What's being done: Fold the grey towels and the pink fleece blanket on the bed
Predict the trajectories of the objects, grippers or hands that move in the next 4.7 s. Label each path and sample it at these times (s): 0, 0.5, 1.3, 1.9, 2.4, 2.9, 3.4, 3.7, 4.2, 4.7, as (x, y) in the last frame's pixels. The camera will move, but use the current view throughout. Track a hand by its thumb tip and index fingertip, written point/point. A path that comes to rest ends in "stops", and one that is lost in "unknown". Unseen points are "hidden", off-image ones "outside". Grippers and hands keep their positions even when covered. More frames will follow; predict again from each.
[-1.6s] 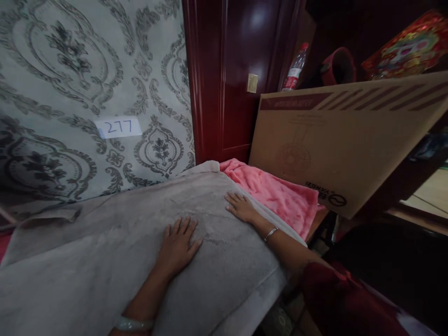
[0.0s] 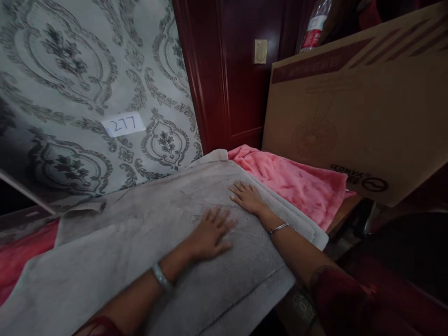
left hand: (233, 251)/(236, 224) (230, 205)/(231, 190) (269, 286)/(282, 258) (274, 267)/(280, 236) (207, 210)/(205, 195) outside/(267, 310) (207, 227)/(206, 210) (206, 226)/(205, 209) (205, 224)/(206, 210) (202, 239)/(206, 222)
right hand: (230, 197)/(228, 188) (242, 183)/(236, 177) (243, 186)/(237, 180) (256, 172)/(242, 176) (243, 190)/(240, 185) (244, 190)/(240, 186) (237, 195)/(235, 186) (238, 243)/(229, 221) (256, 225)/(252, 207) (261, 224)/(256, 209)

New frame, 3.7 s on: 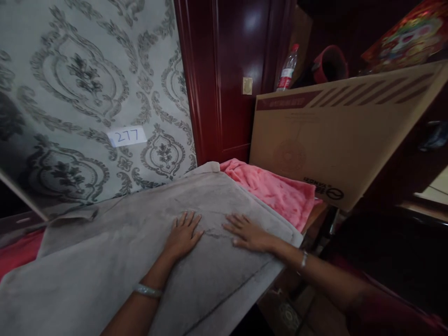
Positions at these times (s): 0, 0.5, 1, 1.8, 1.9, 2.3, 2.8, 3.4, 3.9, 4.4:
grey towel with a darker stripe: (150, 269) (150, 269) (150, 269) (150, 269) (150, 269) (150, 269) (150, 269) (145, 289) (145, 280) (144, 271)
left hand: (201, 231)/(200, 217) (201, 230)/(200, 217) (198, 243)/(201, 227) outside/(75, 334) outside/(106, 314) (152, 314)/(159, 283) (169, 223)/(170, 214) (184, 204)/(182, 207) (183, 204)/(182, 205) (207, 221)/(207, 207)
right hand: (230, 245)/(222, 227) (246, 228)/(242, 214) (250, 228)/(245, 215) (249, 228)/(244, 216) (241, 227)/(237, 214) (236, 215)/(232, 204) (241, 196)/(238, 190) (235, 186)/(235, 184) (235, 184)/(236, 185) (234, 215)/(229, 203)

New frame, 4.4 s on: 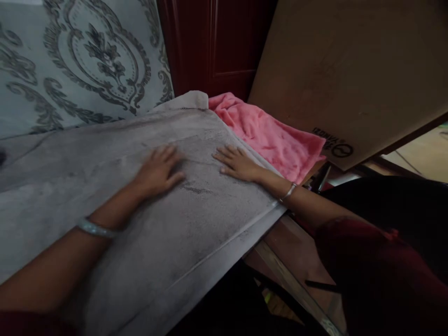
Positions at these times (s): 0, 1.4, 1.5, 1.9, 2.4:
left hand: (184, 174)/(184, 156) (225, 243)/(228, 234) (226, 240)/(228, 235) (224, 236)/(227, 239) (210, 220)/(215, 212)
right hand: (220, 168)/(214, 153) (263, 211)/(255, 193) (265, 212)/(256, 194) (269, 203)/(254, 196) (272, 206)/(261, 203)

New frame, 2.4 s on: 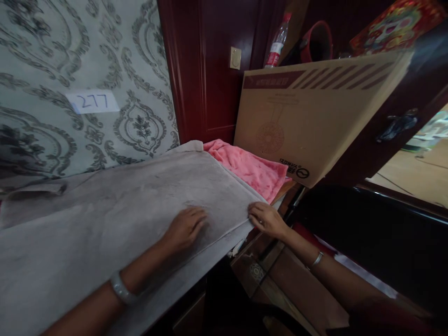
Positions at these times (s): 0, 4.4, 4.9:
right hand: (248, 213)/(242, 213) (229, 216)/(225, 202) (207, 217)/(202, 201)

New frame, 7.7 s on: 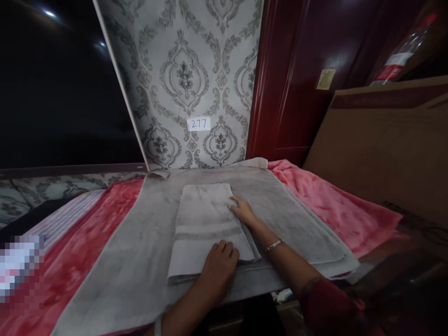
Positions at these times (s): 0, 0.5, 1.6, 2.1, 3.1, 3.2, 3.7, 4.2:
grey towel with a darker stripe: (221, 224) (222, 224) (221, 227) (216, 224) (188, 240) (184, 238) (189, 238) (189, 238)
left hand: (230, 260)/(234, 261) (236, 265)/(242, 266) (184, 259)/(180, 234) (179, 256)/(182, 235) unknown
right hand: (230, 208)/(227, 199) (236, 207)/(231, 197) (211, 201)/(208, 189) (210, 187)/(209, 183) (191, 233)/(188, 218) (196, 240)/(190, 225) (201, 263)/(195, 246) (203, 270)/(190, 252)

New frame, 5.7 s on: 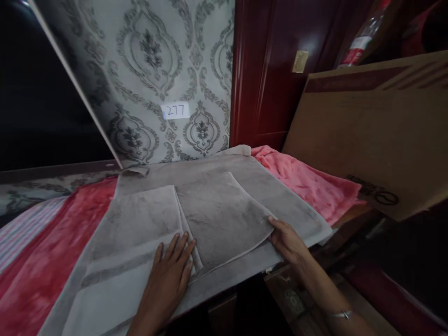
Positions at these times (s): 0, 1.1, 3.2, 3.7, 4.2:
grey towel with a darker stripe: (178, 235) (141, 250) (138, 252) (145, 245) (153, 246)
left hand: (187, 262)/(196, 242) (126, 252)/(136, 236) unknown
right hand: (265, 217)/(261, 215) (149, 303)/(129, 295) (137, 313)/(125, 312) (139, 307)/(129, 312) (180, 191)/(177, 182)

